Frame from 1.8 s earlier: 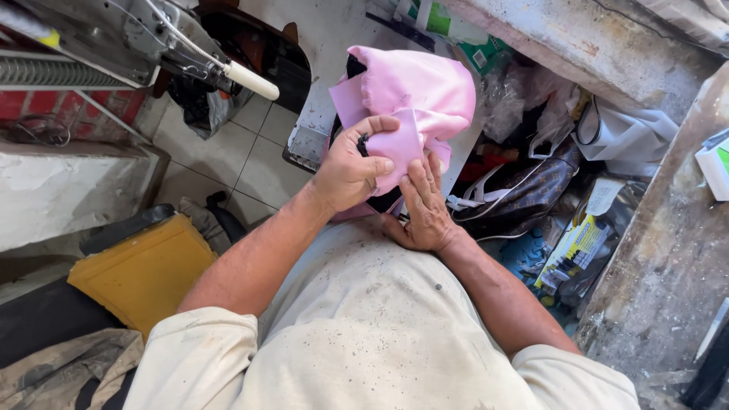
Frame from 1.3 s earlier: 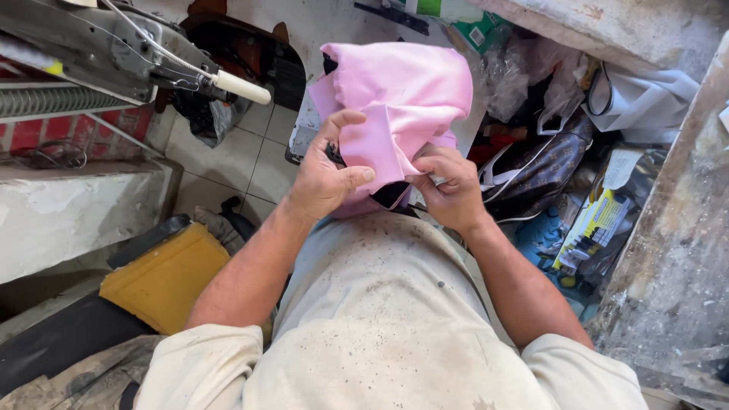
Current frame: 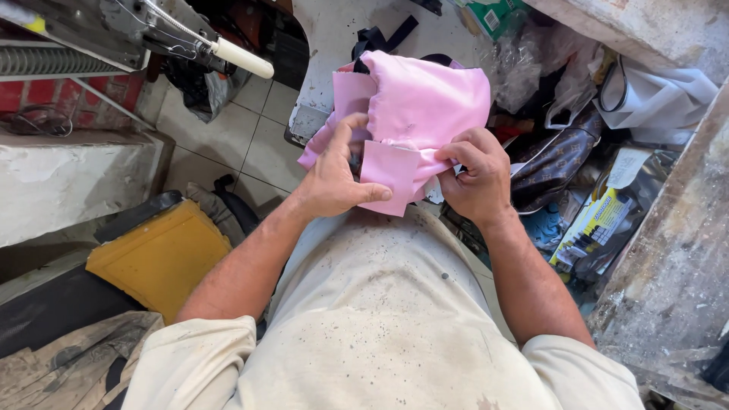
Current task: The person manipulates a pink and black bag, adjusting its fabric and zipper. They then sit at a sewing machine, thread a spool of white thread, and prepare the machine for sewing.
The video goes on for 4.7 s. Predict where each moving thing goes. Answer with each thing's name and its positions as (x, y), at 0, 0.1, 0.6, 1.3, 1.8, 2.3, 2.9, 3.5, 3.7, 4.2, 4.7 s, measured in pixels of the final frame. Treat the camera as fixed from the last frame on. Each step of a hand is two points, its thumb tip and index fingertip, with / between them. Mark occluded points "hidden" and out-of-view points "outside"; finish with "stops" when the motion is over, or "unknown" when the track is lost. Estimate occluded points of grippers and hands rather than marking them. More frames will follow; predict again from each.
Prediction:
pink and black backpack: (404, 120) (406, 119) (408, 122) (401, 143) (396, 144) (398, 138) (396, 135) (394, 122) (394, 124) (399, 117) (401, 124)
left hand: (394, 196)/(374, 118) (386, 199)/(378, 126) (386, 212)/(396, 191) (395, 234)/(409, 234) (397, 237)/(396, 222) (409, 244)/(409, 210) (418, 223)/(411, 220) (431, 188)/(444, 178) (439, 189)/(447, 177) (435, 165)/(447, 160) (437, 196)/(439, 179)
right hand: (439, 154)/(439, 157) (438, 154)/(438, 159) (447, 156)/(440, 162) (441, 214)/(433, 202) (431, 222)/(424, 230) (439, 214)/(428, 226) (428, 213)/(432, 191) (450, 196)/(472, 169) (460, 185)/(479, 175) (469, 185)/(491, 178) (481, 204)/(489, 190)

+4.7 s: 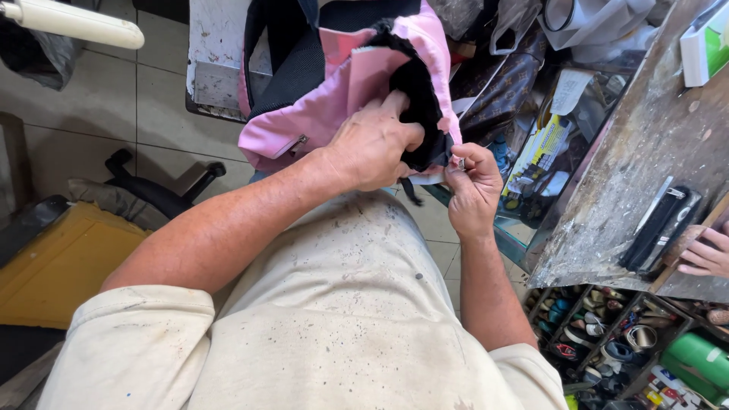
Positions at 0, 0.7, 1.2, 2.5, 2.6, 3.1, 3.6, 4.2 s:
pink and black backpack: (347, 85) (353, 81) (353, 78) (345, 69) (345, 64) (349, 58) (341, 64) (350, 70)
left hand: (407, 172)/(407, 152) (398, 124)/(405, 119) (413, 135)/(403, 132) (393, 121)/(386, 108) (400, 127)/(385, 100) (386, 118)/(378, 91) (369, 122)/(361, 94) (321, 106)/(290, 65)
right hand: (450, 166)/(458, 151) (445, 161)/(452, 167) (445, 145)/(453, 147) (385, 170)/(406, 162) (377, 176)/(403, 162) (380, 175)/(387, 170) (411, 140)/(420, 115) (438, 69)/(437, 52)

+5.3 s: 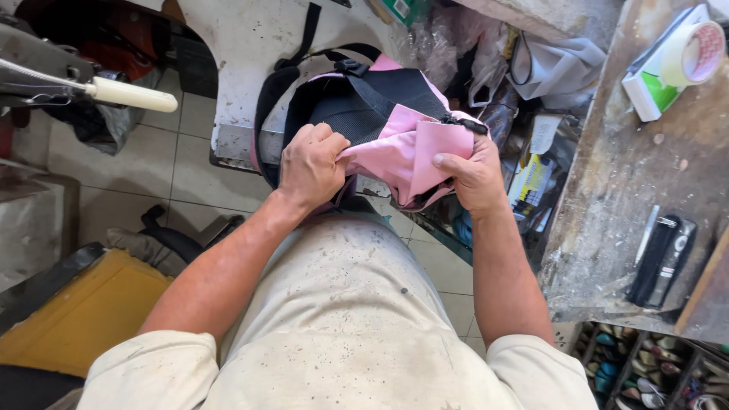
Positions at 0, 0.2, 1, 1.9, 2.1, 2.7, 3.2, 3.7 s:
pink and black backpack: (370, 128) (383, 126) (413, 64) (338, 96) (337, 103) stops
left hand: (353, 152)/(341, 152) (372, 148)/(356, 155) (357, 70)/(345, 89) (324, 161)/(335, 125) (339, 173)/(356, 142) (272, 327)/(261, 319) (248, 343)/(239, 337) (253, 264)/(256, 250)
right hand: (431, 158)/(438, 134) (454, 147)/(462, 131) (452, 109)/(492, 56) (418, 294)/(417, 284) (450, 322)/(451, 313) (397, 289)/(393, 274) (346, 290)/(341, 279) (294, 260)/(298, 252)

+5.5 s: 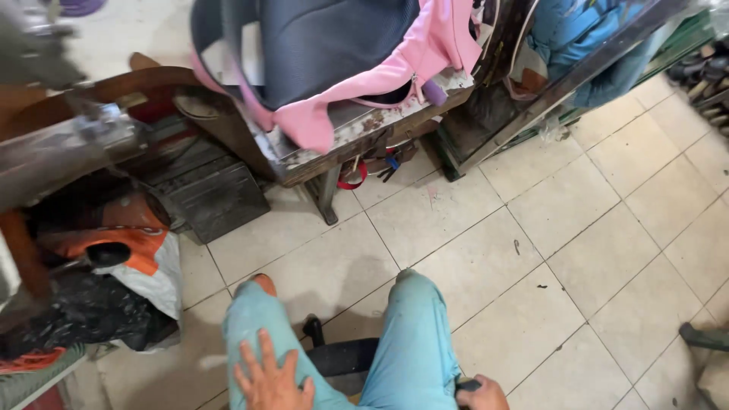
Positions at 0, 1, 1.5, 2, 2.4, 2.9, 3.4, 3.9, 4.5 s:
office chair with yellow seat: (347, 382) (391, 358) (384, 347) (354, 291) stops
left hand: (312, 384)/(294, 355) (228, 385)/(206, 370) (247, 381)/(222, 357) (254, 341)/(230, 317) (231, 329)/(212, 310) (216, 358)/(197, 349) (200, 361)/(186, 348) (207, 358)/(190, 344) (205, 348)/(185, 342)
right hand: (462, 399)/(468, 396) (371, 286)/(387, 295) (354, 278)/(380, 276) (401, 35)/(422, 15) (158, 178)/(150, 149) (106, 131)/(108, 143) (311, 134)/(307, 147) (77, 304)/(89, 287) (242, 157)/(252, 158)

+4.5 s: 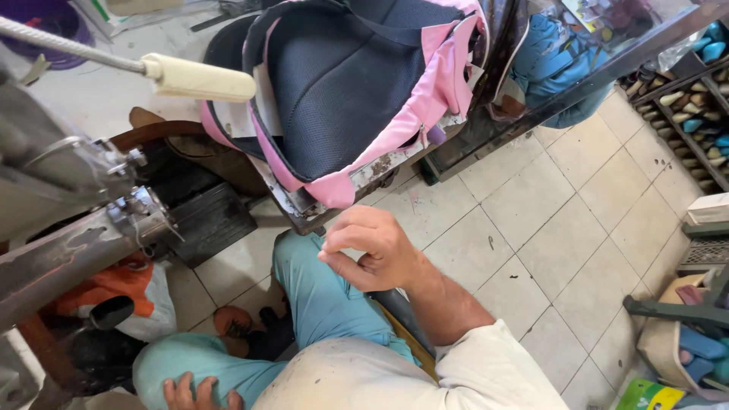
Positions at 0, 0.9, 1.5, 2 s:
left hand: (230, 387)/(209, 384) (237, 387)/(217, 379) (185, 401)/(170, 397) outside
right hand: (320, 250)/(330, 252) (284, 293)/(294, 285) outside outside

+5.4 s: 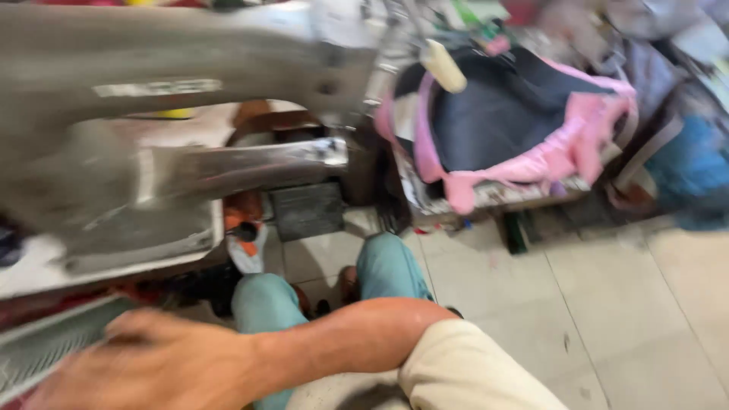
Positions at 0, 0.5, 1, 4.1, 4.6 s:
right hand: outside/(58, 408) (399, 335)/(390, 335) (462, 347)/(461, 310) (335, 389)/(332, 384) (322, 379)/(317, 374)

